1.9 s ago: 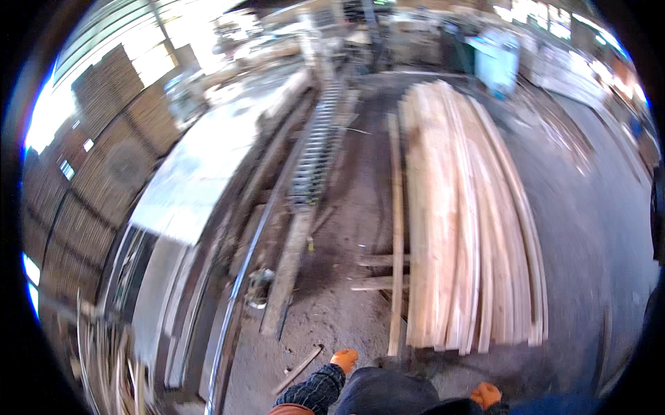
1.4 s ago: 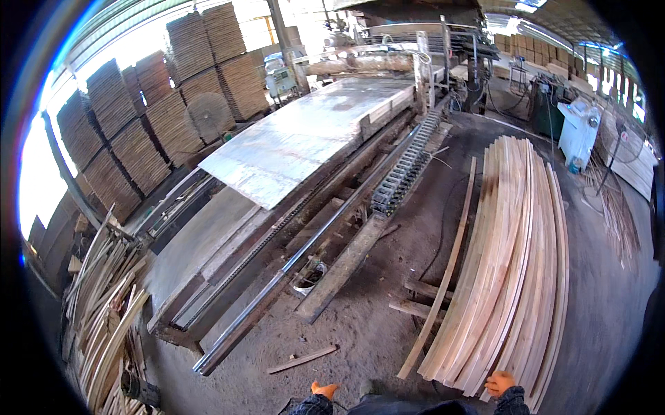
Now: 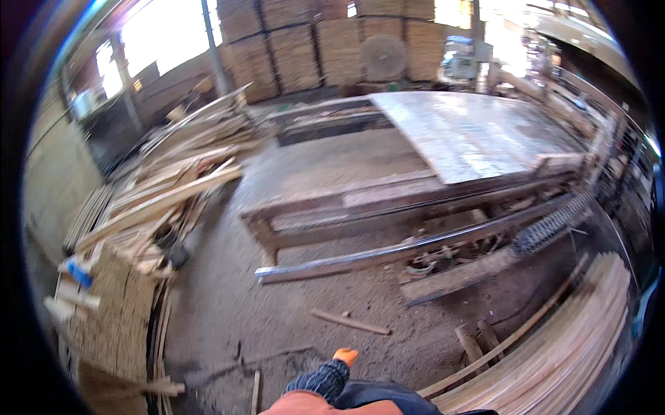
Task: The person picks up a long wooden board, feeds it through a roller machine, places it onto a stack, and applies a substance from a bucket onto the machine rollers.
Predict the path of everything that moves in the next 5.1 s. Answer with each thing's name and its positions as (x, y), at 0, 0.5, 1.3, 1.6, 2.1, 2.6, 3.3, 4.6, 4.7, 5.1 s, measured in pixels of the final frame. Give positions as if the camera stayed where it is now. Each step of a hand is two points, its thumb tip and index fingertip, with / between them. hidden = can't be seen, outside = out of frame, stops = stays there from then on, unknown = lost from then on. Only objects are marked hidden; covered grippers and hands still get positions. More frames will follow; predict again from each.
left hand: (357, 352)/(351, 351) (337, 376)/(332, 378) (348, 351)/(345, 355) (349, 349)/(353, 353) (339, 364)/(340, 367) (340, 352)/(338, 357) (341, 360)/(343, 357) (435, 391)/(433, 391) (445, 398)/(443, 394) (436, 394)/(434, 396)
right hand: (473, 399)/(471, 401) (479, 383)/(477, 386) outside outside outside outside outside outside outside outside

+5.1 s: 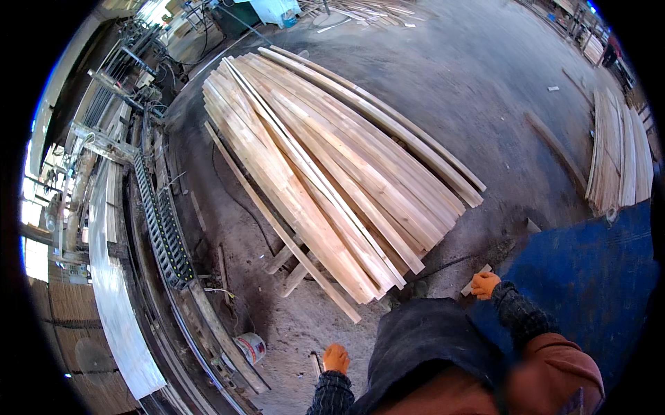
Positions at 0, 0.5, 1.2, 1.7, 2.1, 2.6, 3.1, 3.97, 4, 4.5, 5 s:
long pale wooden slat: (317, 154) (317, 154) (357, 190) (347, 192) (340, 195) (333, 184) (333, 184) hidden hidden hidden hidden
thin pale wooden slat: (295, 158) (295, 158) (295, 158) (329, 200) (329, 202) (325, 191) (325, 191) hidden hidden hidden hidden
left hand: (338, 347)/(340, 348) (354, 329)/(354, 329) (371, 281)/(351, 282) (383, 273)/(368, 268) (389, 267)/(383, 268) (381, 276)/(374, 276) (353, 367)/(357, 370) outside outside outside outside
right hand: (477, 274)/(476, 281) (445, 278)/(447, 282) (412, 275)/(422, 270) (408, 280)/(418, 275) (401, 290)/(409, 273) (410, 286)/(414, 267) (441, 236)/(444, 238) (315, 356)/(317, 353) (311, 367)/(313, 365) outside outside

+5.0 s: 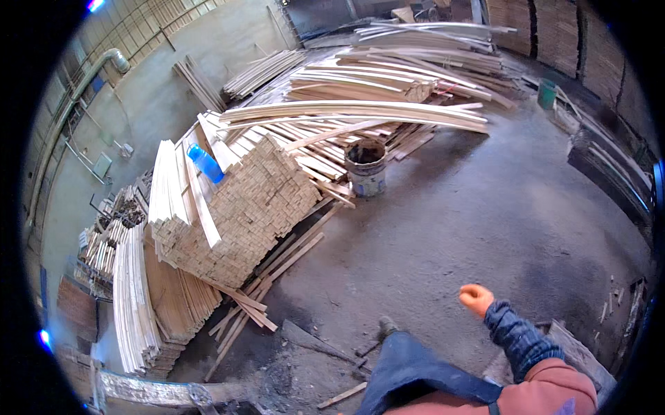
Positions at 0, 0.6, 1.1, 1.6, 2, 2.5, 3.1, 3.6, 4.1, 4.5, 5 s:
long narrow wooden slat: (348, 117) (348, 117) (348, 117) (348, 117) (348, 117) (347, 116) (334, 113) (334, 113) (334, 113) hidden hidden
long wooden slat with brown patch: hidden hidden (335, 112) (335, 112) (335, 112) (335, 112) (335, 112) (334, 117) (345, 117) (361, 116) (378, 113)
left hand: (342, 406)/(341, 410) (321, 234)/(322, 239) (331, 202)/(330, 203) (302, 105)/(292, 120) (293, 102)/(286, 119) (319, 125)/(319, 117) (317, 108)/(317, 98) (313, 113)/(311, 108) (320, 116)/(316, 114) (313, 120)/(311, 117) (303, 125)/(303, 120)
right hand: (462, 294)/(463, 287) (450, 221)/(453, 224) (433, 137)/(434, 139) (402, 135)/(406, 141) (408, 133)/(416, 141) (406, 137)/(412, 145) stops

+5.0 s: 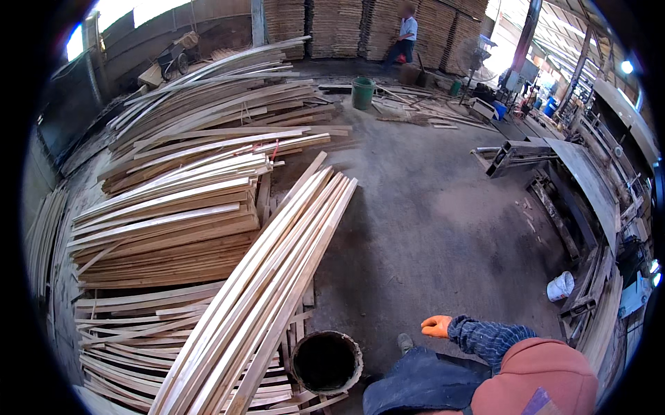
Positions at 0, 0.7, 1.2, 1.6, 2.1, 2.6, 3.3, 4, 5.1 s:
long wooden slat with brown patch: (291, 301) (280, 355) (263, 403) (263, 403) (263, 403) (263, 403) (263, 403) (263, 403) (288, 383)
bunch of long wooden slats: (270, 285) (270, 285) (222, 377) (222, 382) (229, 384) (240, 394) (234, 414) outside (247, 350)
right hand: (423, 331)/(423, 325) (429, 333)/(429, 329) (425, 328)/(423, 324) (434, 321)/(431, 318) (365, 328)/(359, 320) (268, 348)/(246, 340) (266, 343)/(247, 337) (262, 342)/(245, 337) (315, 314)/(296, 307)

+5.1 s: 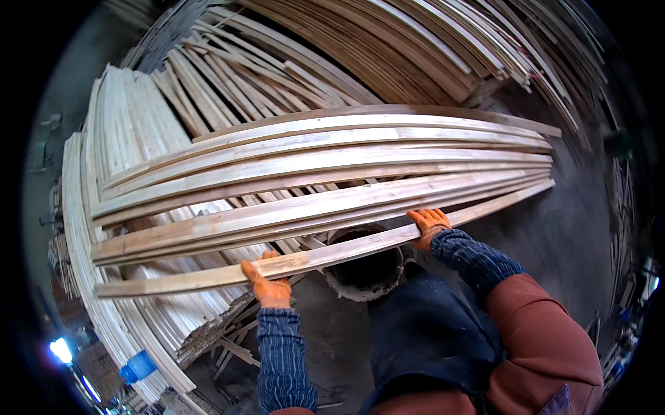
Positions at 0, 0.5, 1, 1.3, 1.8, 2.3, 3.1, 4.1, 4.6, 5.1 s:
long wooden slat with brown patch: (322, 256) (331, 264) (317, 266) (303, 269) (276, 274) (263, 276) (270, 277) (270, 277) hidden hidden
long whitish wooden slat: (312, 163) (312, 163) (312, 163) (312, 163) (312, 163) (234, 174) (256, 189) (283, 257) (286, 270) (295, 270)
long wooden slat with gray marks: (312, 140) (312, 140) (312, 140) (312, 140) (312, 140) (312, 140) (312, 140) (312, 140) (312, 140) (291, 144)
left hand: (243, 264)/(254, 257) (218, 273)/(234, 267) (225, 274)/(243, 267) (251, 276)/(255, 271) (270, 272)/(260, 275) (279, 280)/(250, 290) (313, 290)/(283, 293) (293, 270)/(269, 244) (268, 284)/(254, 262) (296, 300)/(285, 285)
right hand: (415, 239)/(411, 214) (397, 260)/(397, 247) (385, 228)/(382, 204) (361, 182)/(358, 146) (363, 180)/(346, 147) (367, 173)/(351, 147) (378, 186)/(364, 166) (390, 243)/(382, 222) (351, 245)/(341, 219) (354, 151)/(356, 126)

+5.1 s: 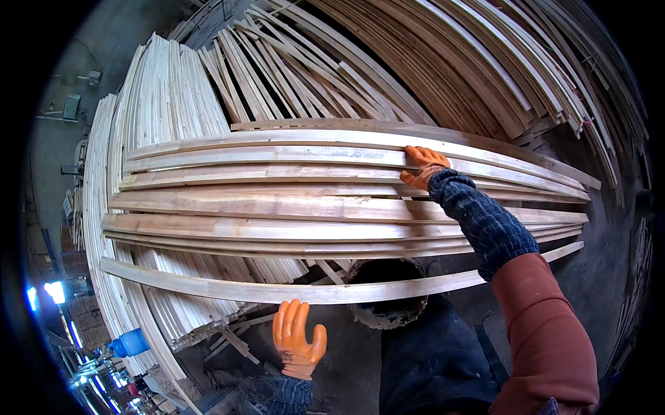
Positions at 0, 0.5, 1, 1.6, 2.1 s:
long whitish wooden slat: (322, 295) (322, 295) (322, 295) (303, 286) (287, 290)
long wooden slat with gray marks: (338, 156) (296, 175) (296, 305) (279, 302) (255, 309)
left hand: (315, 327)/(307, 310) (323, 276)/(312, 247) (293, 289)/(292, 264) (289, 297)/(291, 277) (263, 302)/(263, 287)
right hand: (405, 176)/(411, 149) (419, 181)/(420, 170) (432, 278)/(420, 258) (416, 285)/(411, 265) (392, 289)/(386, 267)

